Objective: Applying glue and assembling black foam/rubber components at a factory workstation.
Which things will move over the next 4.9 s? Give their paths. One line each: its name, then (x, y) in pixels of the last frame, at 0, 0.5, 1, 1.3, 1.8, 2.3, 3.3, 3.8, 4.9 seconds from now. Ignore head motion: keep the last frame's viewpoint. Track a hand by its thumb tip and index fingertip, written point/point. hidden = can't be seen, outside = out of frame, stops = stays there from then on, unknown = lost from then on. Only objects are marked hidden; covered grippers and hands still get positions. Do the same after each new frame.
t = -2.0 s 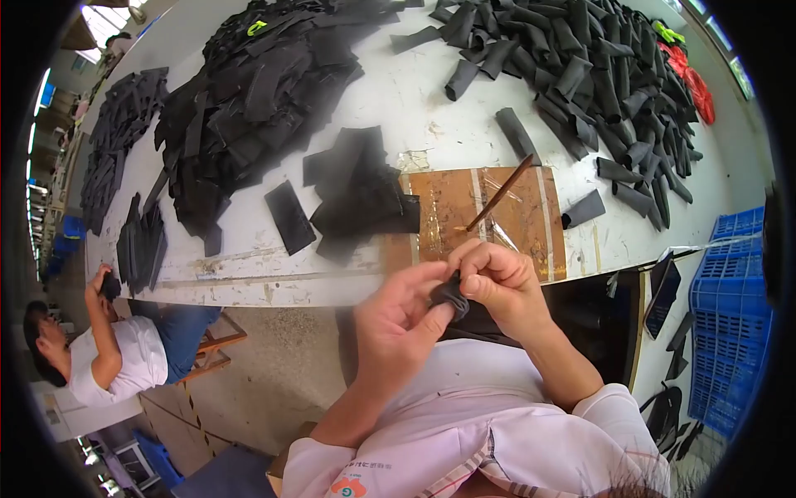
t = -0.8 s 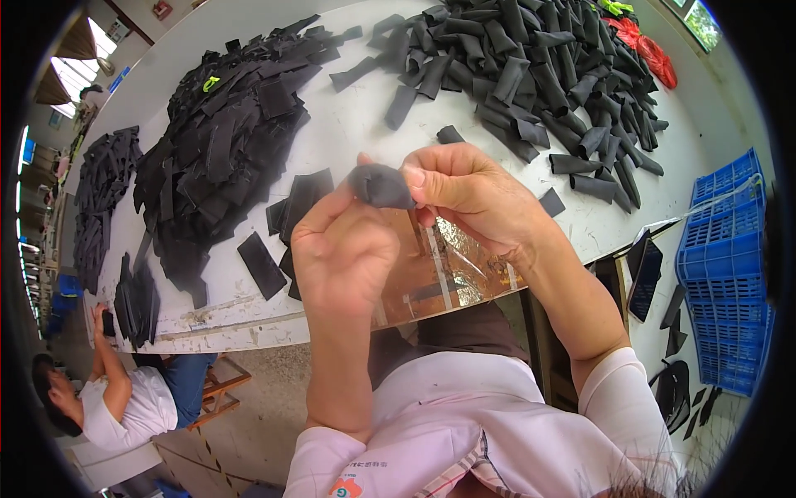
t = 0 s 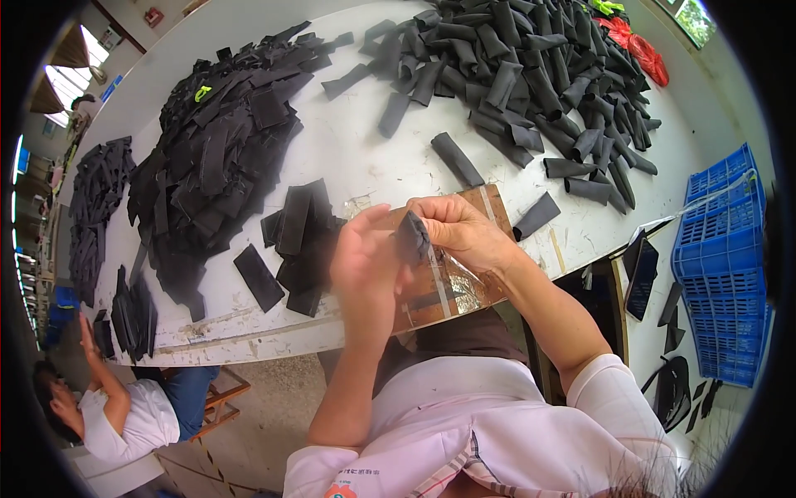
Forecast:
black fabric sleeve: (412, 238) (387, 230) (422, 221) (432, 244) (379, 241) (412, 233) hidden hidden hidden
black fabric sleeve: (259, 278) (259, 278) (259, 278) (259, 278) (259, 278) (259, 278) (356, 330) (364, 318) (335, 327)
left hand: (399, 240)/(386, 216) (358, 253)/(364, 247) (435, 227)/(429, 217) (422, 236)/(425, 210) (319, 244)/(327, 227) (376, 235)/(378, 221) (332, 333)/(323, 324) (325, 349)/(328, 341) (376, 324)/(368, 321)
right hand: (417, 223)/(421, 244) (410, 258)/(423, 233) (421, 256)/(430, 250) (422, 252)/(430, 240) (417, 259)/(438, 243) (424, 257)/(451, 248) (342, 352)/(342, 331) (379, 320)/(373, 315) (377, 332)/(383, 312)

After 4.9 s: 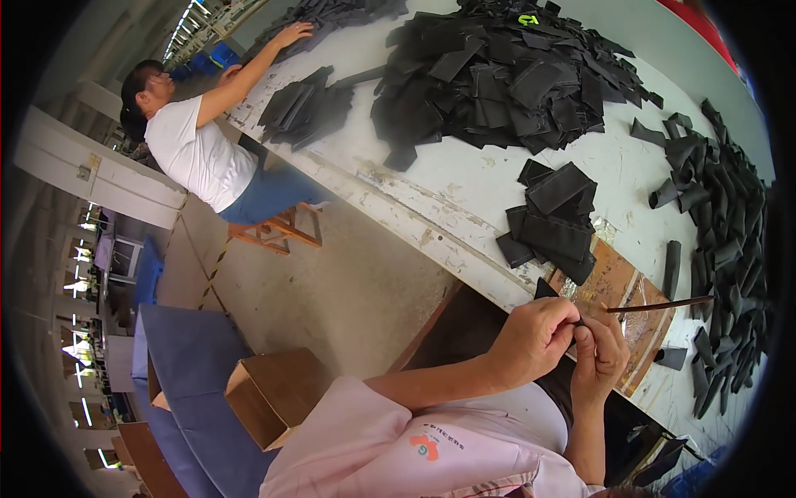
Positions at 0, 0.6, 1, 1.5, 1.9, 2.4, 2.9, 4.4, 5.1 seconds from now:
black fabric sleeve: (553, 299) (585, 284) (602, 284) (589, 292) (599, 303) (588, 305) (579, 347) (677, 373) (674, 260)
left hand: (571, 326)/(573, 318) (563, 323)/(567, 306) (571, 306)/(573, 293) (563, 324)/(575, 291) (567, 337)/(589, 291) (569, 317)/(579, 310) (570, 343)/(595, 324) (656, 339)/(677, 327) (658, 237)/(673, 230)
right hand: (572, 332)/(582, 322) (575, 326)/(583, 328) (595, 323)/(586, 317) (589, 322)/(584, 331) (600, 324)/(600, 332) (590, 320)/(592, 338) (605, 326)/(593, 335) (660, 361)/(657, 367) (681, 262)/(664, 292)

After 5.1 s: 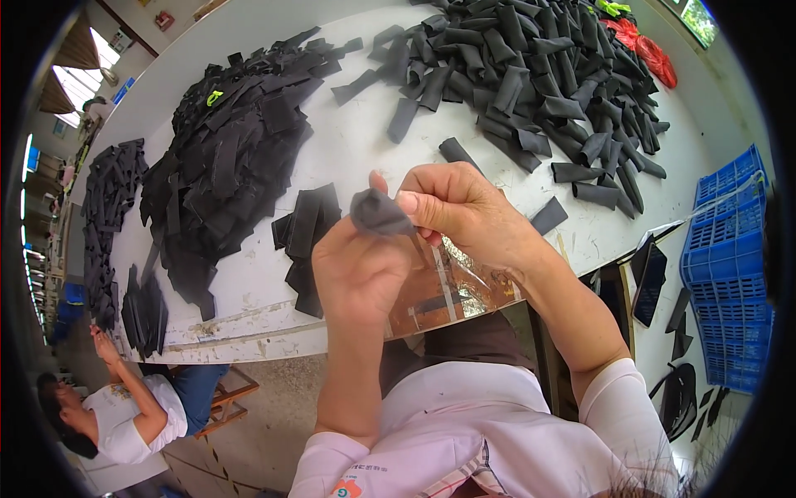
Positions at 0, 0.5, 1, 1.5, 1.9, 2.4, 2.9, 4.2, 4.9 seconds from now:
black fabric sleeve: (379, 213) (408, 257) (422, 242) (398, 240) (428, 222) (447, 234) (503, 116) hidden hidden
black fabric sleeve: (302, 223) (302, 223) (302, 223) (302, 223) (302, 223) (302, 223) hidden (340, 283) (409, 292)
left hand: (357, 206)/(357, 189) (389, 251)/(409, 221) (408, 244)/(408, 227) (394, 230)/(395, 216) (449, 232)/(442, 219) (449, 227)/(442, 205) (304, 216)/(300, 210) (305, 280)/(303, 274) (387, 326)/(392, 327)
right hand: (395, 201)/(418, 233) (422, 232)/(430, 251) (436, 267)/(445, 215) (420, 260)/(434, 252) (426, 259)/(427, 257) (430, 266)/(442, 262) (467, 174)/(458, 205) (367, 314)/(363, 296) (417, 300)/(423, 294)

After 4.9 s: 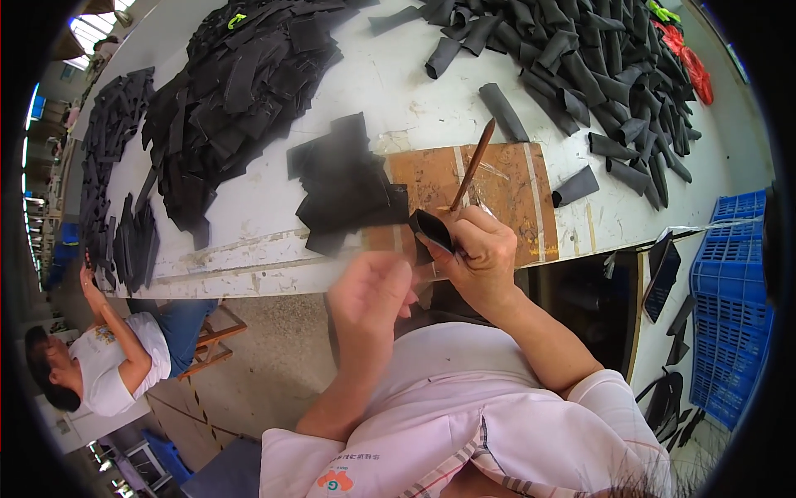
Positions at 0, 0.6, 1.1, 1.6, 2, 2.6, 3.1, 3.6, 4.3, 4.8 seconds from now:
black fabric sleeve: (432, 232) (427, 243) (387, 239) (418, 239) (441, 303) (465, 216) (455, 154) (467, 166) (458, 166) (484, 158)
left hand: (405, 265)/(410, 268) (409, 256)/(408, 251) (416, 262)/(407, 254) (412, 265)/(406, 249) (427, 315)/(438, 263) (455, 205)/(447, 193) (410, 149)/(444, 125) (447, 170)/(445, 149) (435, 172)/(439, 163) (503, 167)/(495, 163)
right hand: (437, 243)/(446, 236) (424, 294)/(437, 253) (437, 261)/(433, 247) (433, 254)/(436, 268) (455, 262)/(452, 276) (476, 201)/(491, 193) (467, 126)/(456, 155) (478, 148)/(476, 177) (462, 199)/(462, 172) (462, 196)/(473, 196)

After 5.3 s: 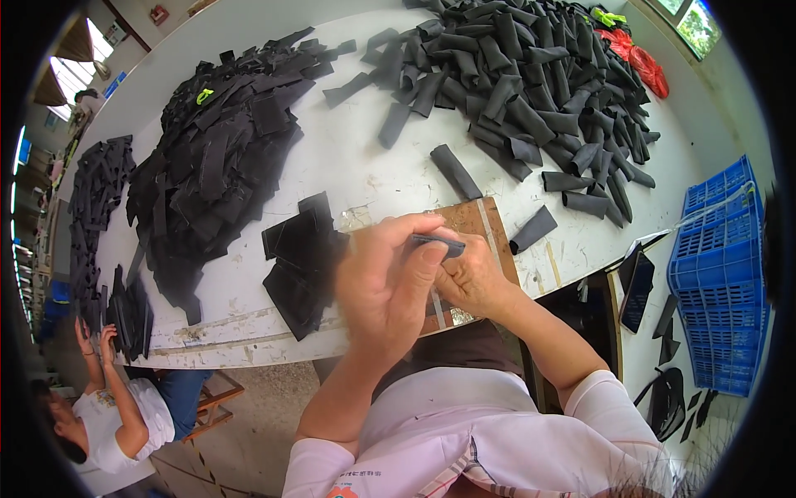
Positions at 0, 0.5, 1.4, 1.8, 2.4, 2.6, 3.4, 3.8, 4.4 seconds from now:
black fabric sleeve: (435, 247) (397, 253) hidden hidden hidden hidden hidden hidden hidden
black fabric sleeve: hidden hidden (298, 241) (331, 287) (421, 313) (422, 314) (403, 323) (393, 315) (367, 305)
left hand: (439, 247)/(429, 221) (344, 241)/(370, 239) (285, 237)/(276, 238) (316, 315)/(306, 294) (424, 364)/(426, 366) (394, 339)/(400, 340) (393, 325)/(393, 322) (400, 331)/(397, 326) (404, 329)/(394, 316)
right hand: (416, 274)/(424, 262) (405, 276)/(433, 272) (470, 292)/(462, 313) (380, 332)/(379, 316) (413, 311)/(414, 299) (422, 309)/(426, 303) (417, 348)/(423, 324) (416, 333)/(416, 324) (423, 319)/(422, 313)

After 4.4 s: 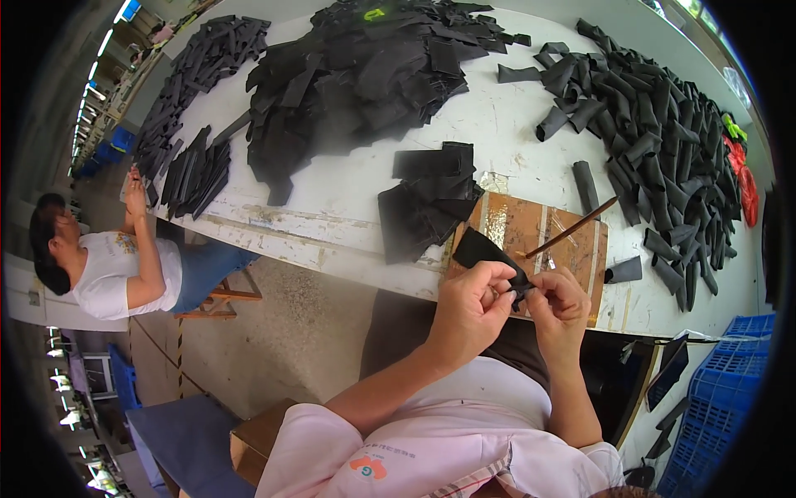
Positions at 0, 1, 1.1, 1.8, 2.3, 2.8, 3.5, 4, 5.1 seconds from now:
black fabric sleeve: (488, 258) (492, 269) (492, 267) (514, 260) (520, 268) (517, 273) (506, 321) (504, 329) (480, 339)
left hand: (510, 295)/(509, 278) (510, 280)/(506, 272) (512, 281)/(507, 271) (502, 284)/(504, 271) (500, 284)/(497, 279) (485, 292)/(492, 282) (483, 312)/(493, 294) (490, 316)/(496, 320) (468, 331)/(477, 324)
right hand: (529, 294)/(532, 287) (533, 283)/(534, 279) (534, 281)/(535, 277) (527, 291)/(528, 297) (512, 297)/(520, 294) (505, 304)/(514, 298) (517, 310)/(521, 307) (515, 313)/(518, 313) (488, 331)/(497, 327)

